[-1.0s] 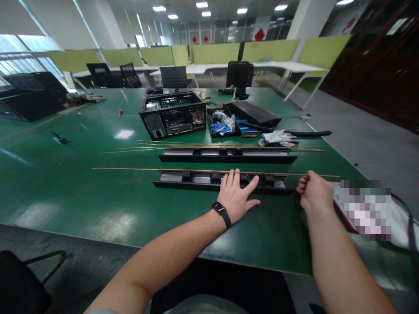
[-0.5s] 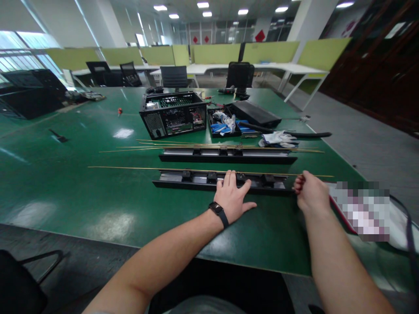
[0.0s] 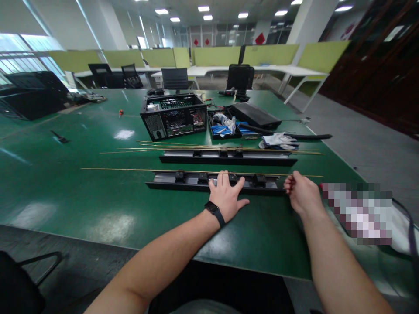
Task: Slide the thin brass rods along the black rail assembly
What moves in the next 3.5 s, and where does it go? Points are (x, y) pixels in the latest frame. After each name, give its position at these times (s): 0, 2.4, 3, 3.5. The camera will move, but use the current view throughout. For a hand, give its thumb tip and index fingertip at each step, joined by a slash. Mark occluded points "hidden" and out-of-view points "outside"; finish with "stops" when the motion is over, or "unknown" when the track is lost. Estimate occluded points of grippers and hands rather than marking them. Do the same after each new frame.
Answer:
thin brass rod: (202, 172) hidden (194, 172) (191, 172)
left hand: (248, 200)/(243, 179) (259, 203)/(249, 180) stops

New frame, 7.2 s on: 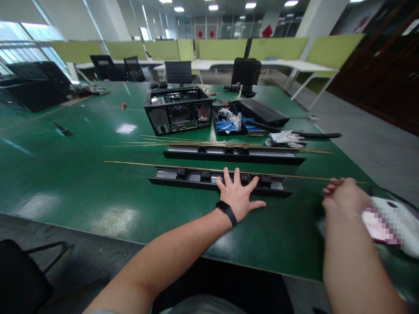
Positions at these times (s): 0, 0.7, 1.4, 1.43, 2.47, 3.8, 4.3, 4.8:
thin brass rod: (234, 172) (198, 168) (192, 168) (193, 168) hidden (214, 170) (229, 171) (229, 171)
right hand: (341, 182)/(346, 179) (307, 173)/(300, 173) (295, 168)/(293, 172) (297, 168)/(295, 172) unknown

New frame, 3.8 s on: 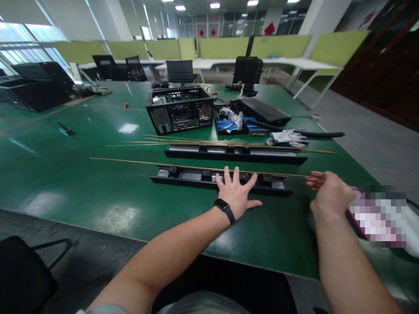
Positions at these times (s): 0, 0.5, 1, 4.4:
thin brass rod: (215, 169) (230, 170) (230, 170) (202, 168)
right hand: (320, 175)/(314, 172) (332, 178)/(333, 173) (307, 170)/(307, 174) (282, 168)/(290, 176)

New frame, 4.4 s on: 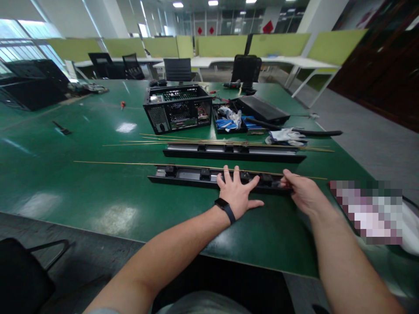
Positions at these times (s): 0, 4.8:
thin brass rod: (200, 167) (233, 170)
right hand: (281, 166)/(289, 175) (315, 170)/(321, 176)

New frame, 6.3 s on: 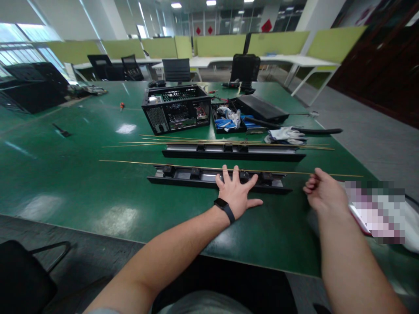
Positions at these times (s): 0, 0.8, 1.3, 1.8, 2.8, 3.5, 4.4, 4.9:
thin brass rod: hidden (211, 168) (222, 169) (225, 169) (207, 168) (209, 167) (224, 169) (239, 170)

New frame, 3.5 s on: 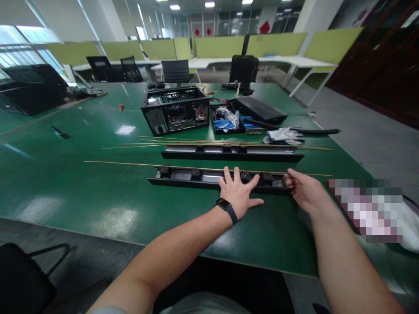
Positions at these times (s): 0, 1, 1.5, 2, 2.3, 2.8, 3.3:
thin brass rod: (208, 168) (223, 169) (238, 171) (220, 169) (209, 169) (229, 170) hidden
right hand: (283, 167)/(287, 174) (302, 169)/(308, 175) (324, 174)/(325, 176) unknown

